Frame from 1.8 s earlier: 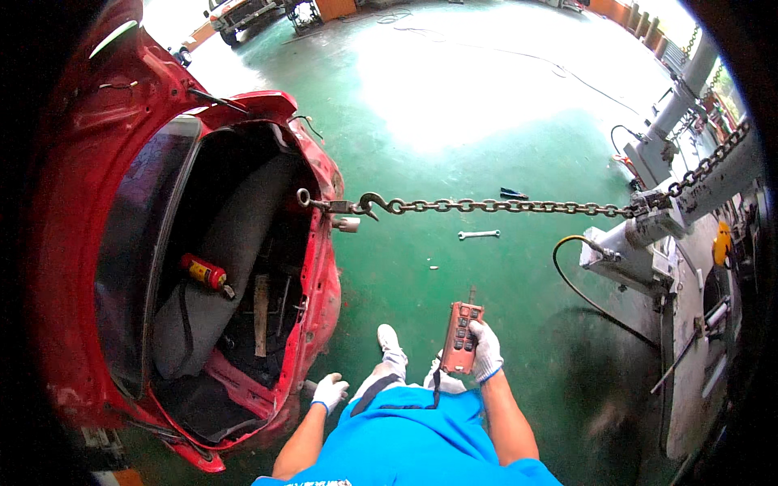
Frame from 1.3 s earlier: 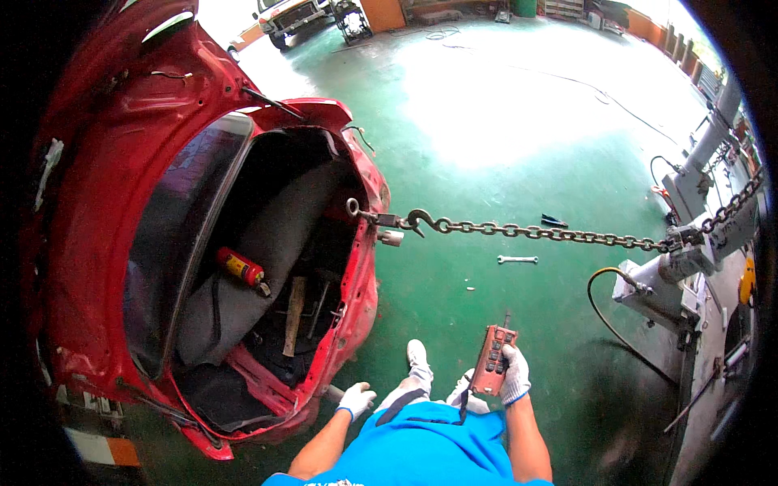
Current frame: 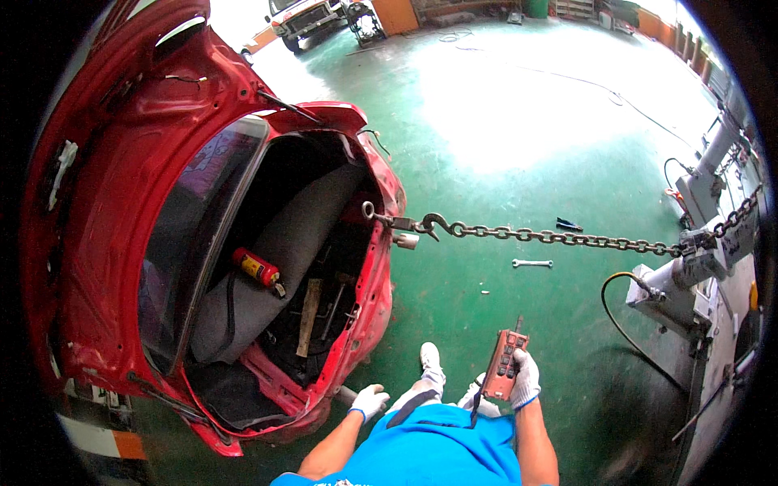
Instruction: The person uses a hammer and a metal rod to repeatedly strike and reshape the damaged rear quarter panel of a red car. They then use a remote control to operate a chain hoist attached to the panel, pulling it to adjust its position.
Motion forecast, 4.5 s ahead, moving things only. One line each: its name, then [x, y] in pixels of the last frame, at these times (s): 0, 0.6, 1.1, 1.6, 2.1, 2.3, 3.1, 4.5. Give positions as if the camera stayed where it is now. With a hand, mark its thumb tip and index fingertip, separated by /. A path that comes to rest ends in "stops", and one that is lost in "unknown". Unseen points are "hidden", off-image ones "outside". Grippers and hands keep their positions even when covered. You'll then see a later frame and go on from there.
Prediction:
orange remote control: [504, 364] [496, 372] [499, 398] [492, 401] [486, 387] [485, 382] [477, 369] [464, 350]
left hand: [387, 397]/[382, 388] [373, 405]/[370, 396] [361, 311]/[350, 295] [377, 276]/[353, 254] [383, 275]/[357, 253] [384, 275]/[358, 254] [374, 258]/[361, 256] [376, 260]/[362, 258]
right hand: [516, 353]/[511, 345] [511, 363]/[507, 356] [511, 389]/[507, 384] [506, 392]/[500, 392] [498, 375]/[493, 375] [496, 370]/[491, 369] [487, 358]/[486, 353] [472, 340]/[467, 340]

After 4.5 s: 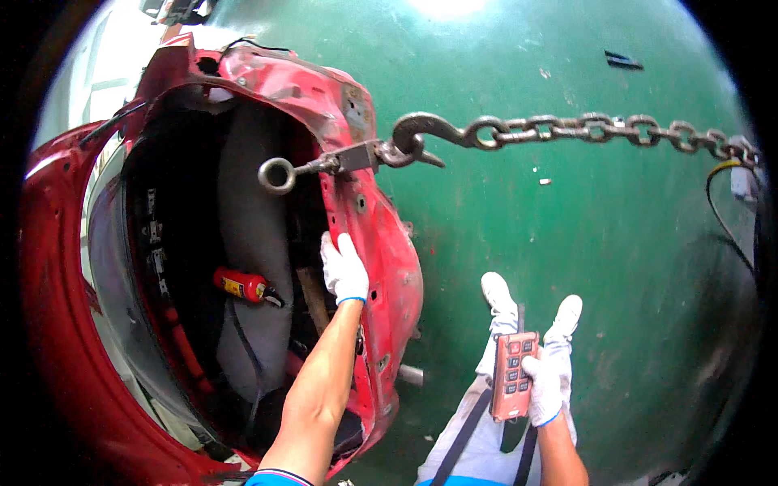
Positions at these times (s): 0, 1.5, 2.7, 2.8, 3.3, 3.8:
right hand: [526, 361]/[518, 346] [526, 355]/[520, 336] [525, 354]/[517, 338] [524, 354]/[517, 338] [521, 351]/[513, 336] [514, 350]/[505, 335]

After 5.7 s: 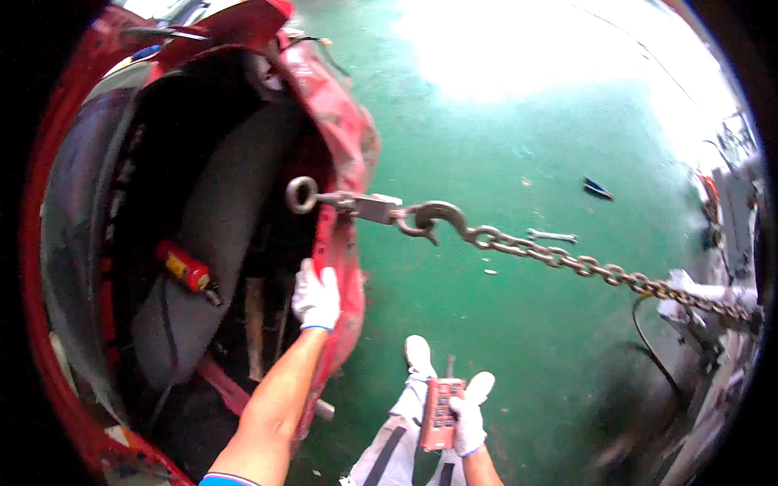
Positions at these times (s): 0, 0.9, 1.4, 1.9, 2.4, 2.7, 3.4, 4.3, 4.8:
orange remote control: [442, 413] [447, 421] [450, 423] [457, 427] [454, 426] [450, 422] [452, 425] [446, 424] [441, 422]
cigarette: hidden hidden hidden [376, 358] [378, 373] [376, 373] [403, 407] hidden hidden
left hand: [326, 271]/[305, 261] outside/[372, 480] outside/[396, 471] [382, 384]/[387, 361] [380, 399]/[385, 378] [378, 395]/[386, 372] [430, 453]/[436, 405] [406, 473]/[419, 427] [410, 409]/[395, 380]
right hand: [451, 402]/[445, 390] [459, 408]/[455, 391] [463, 412]/[459, 396] [470, 416]/[469, 398] [466, 413]/[463, 398] [461, 408]/[456, 401] [464, 412]/[461, 401] [457, 413]/[453, 399] [451, 410]/[448, 396]

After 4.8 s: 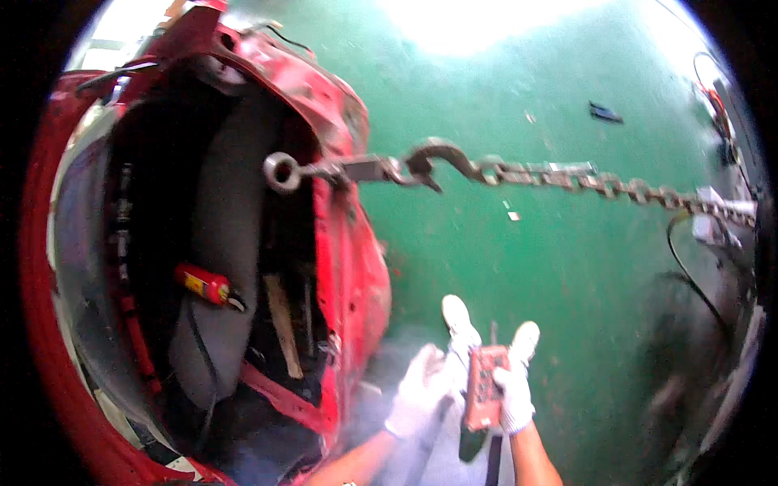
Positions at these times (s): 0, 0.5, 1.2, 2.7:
orange remote control: [486, 388] [465, 383] [455, 381] [302, 382]
left hand: [450, 379]/[430, 348] [473, 376]/[463, 348] [462, 376]/[449, 352] [294, 375]/[291, 354]
right hand: [495, 373]/[491, 357] [484, 372]/[479, 352] [465, 384]/[477, 353] [477, 393]/[474, 383]

